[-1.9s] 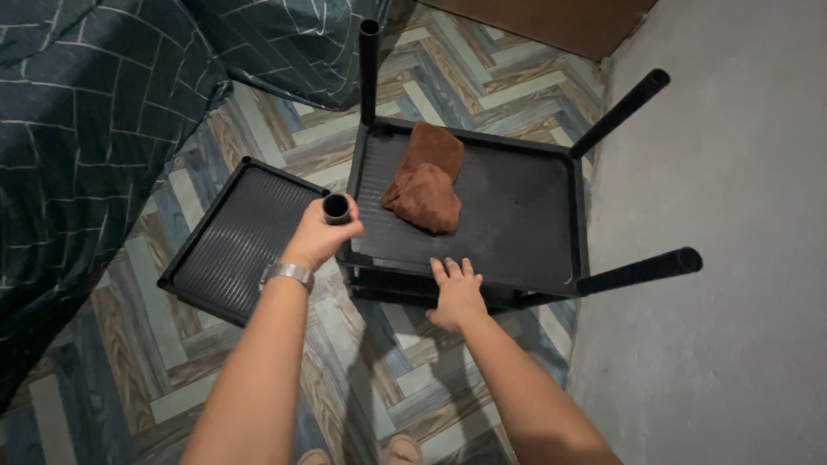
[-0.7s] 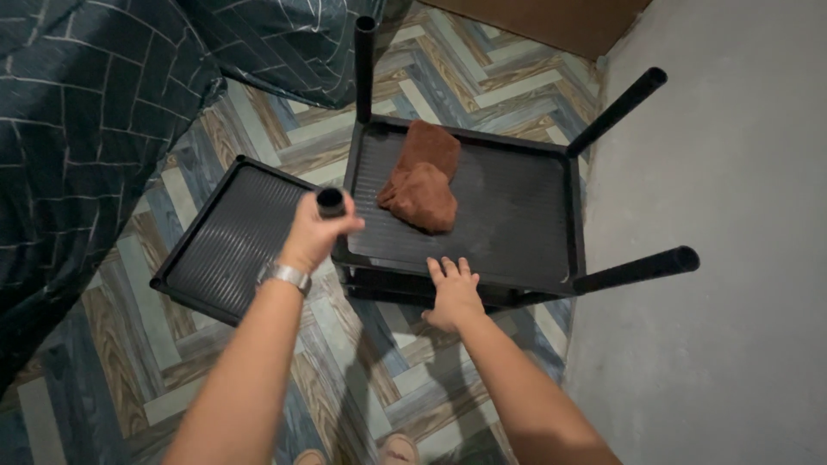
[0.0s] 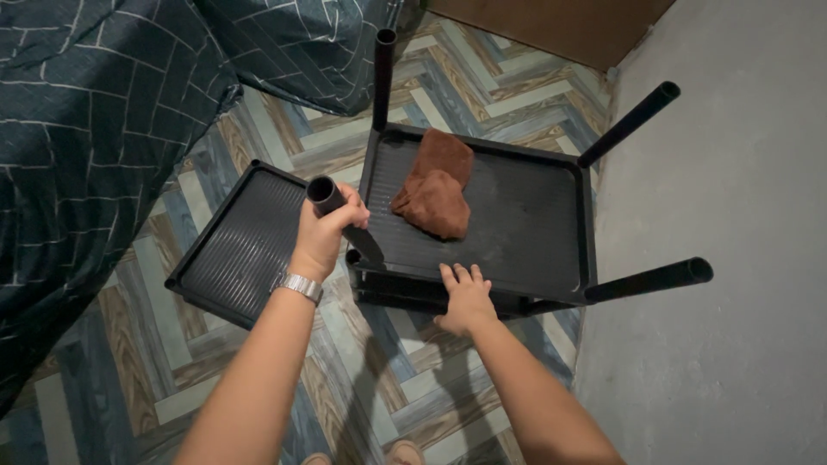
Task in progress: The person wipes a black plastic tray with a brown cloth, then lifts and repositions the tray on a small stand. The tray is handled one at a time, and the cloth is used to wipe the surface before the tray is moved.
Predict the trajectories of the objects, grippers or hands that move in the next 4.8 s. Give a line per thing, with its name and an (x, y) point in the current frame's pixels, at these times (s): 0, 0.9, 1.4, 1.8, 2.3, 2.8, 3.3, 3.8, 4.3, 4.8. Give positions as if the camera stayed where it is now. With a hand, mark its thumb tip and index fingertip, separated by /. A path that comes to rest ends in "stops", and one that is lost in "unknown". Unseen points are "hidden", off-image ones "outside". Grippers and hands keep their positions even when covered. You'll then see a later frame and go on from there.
black plastic tube leg: (349, 226) (388, 191) (397, 179) (395, 191) (392, 195) (387, 190) stops
black plastic tube leg: (649, 280) (649, 280) (649, 280) (649, 280) (649, 280) (649, 280) (622, 279) (597, 278) (599, 279) (593, 282)
left hand: (359, 210)/(351, 211) (390, 177)/(364, 149) (402, 199)/(373, 159) (399, 215)/(374, 173) (392, 239)/(382, 197) (441, 260)/(438, 221) (487, 283)/(492, 244) (499, 289)/(495, 259) (498, 293)/(495, 267) (498, 294)/(495, 267)
right hand: (436, 322)/(444, 263) (436, 324)/(446, 265) (439, 320)/(447, 264) (438, 321)/(447, 262) (436, 322)/(445, 264) (446, 282)/(467, 242) (609, 222)/(638, 204) (624, 239)/(633, 248) (608, 258)/(619, 268) (614, 243)/(615, 261)

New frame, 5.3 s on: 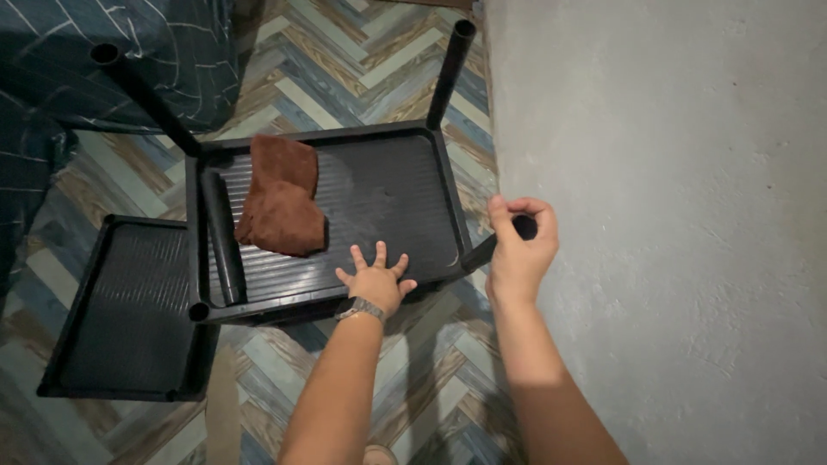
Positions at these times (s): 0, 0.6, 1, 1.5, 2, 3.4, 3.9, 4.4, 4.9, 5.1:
black plastic tube leg: (492, 245) (499, 245) (497, 245) (496, 245) (500, 244) (494, 208) (406, 206) (292, 182) (248, 203) (247, 216)
left hand: (416, 285)/(407, 257) (414, 283)/(405, 256) (414, 282)/(405, 255) (414, 282)/(406, 253) (413, 283)/(405, 255) (415, 281)/(401, 247) (380, 249)/(365, 222) (309, 233)/(293, 219) (279, 246)/(256, 243) (278, 253)/(252, 248)
right hand: (496, 199)/(511, 206) (509, 204)/(507, 212) (495, 202)/(499, 219) (498, 199)/(514, 210) (497, 207)/(508, 231) (566, 139)/(544, 183) (474, 133)/(450, 165) (368, 152)/(347, 136) (343, 231)/(342, 216) (346, 246)/(347, 231)

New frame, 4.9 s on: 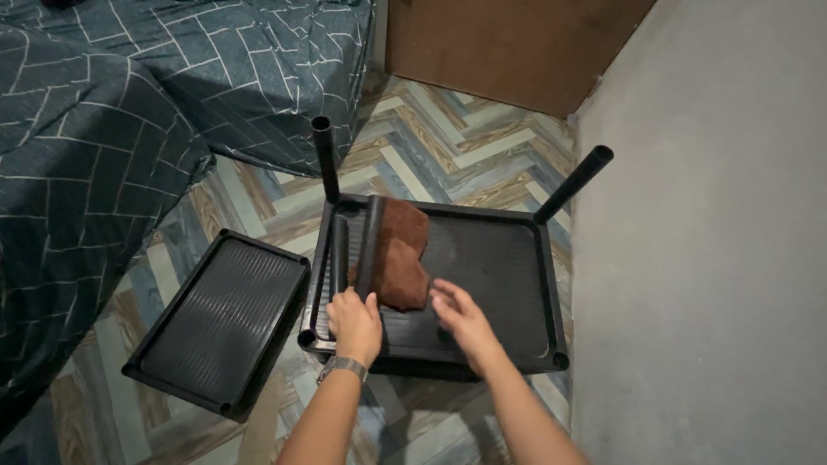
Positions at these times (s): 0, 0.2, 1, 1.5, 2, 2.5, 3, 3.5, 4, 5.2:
black plastic tube leg: (368, 256) (361, 266) (354, 267) (368, 265) stops
black plastic tube leg: (327, 160) (327, 160) (327, 160) (327, 160) (327, 160) (327, 160) (327, 160) (343, 146) stops
left hand: (374, 297)/(354, 289) (368, 303)/(347, 292) (364, 299)/(341, 275) (364, 279)/(338, 250) (364, 269)/(339, 240) (384, 273)/(350, 242) (397, 286)/(354, 239) (395, 284)/(355, 234) stops
right hand: (438, 300)/(436, 285) (433, 314)/(434, 299) (427, 337)/(435, 312) (425, 308)/(438, 286) (415, 264)/(430, 242) (377, 215)/(392, 190) (332, 161)/(353, 133) (326, 128)/(338, 137) (325, 146)/(338, 145) (328, 111)/(343, 125)

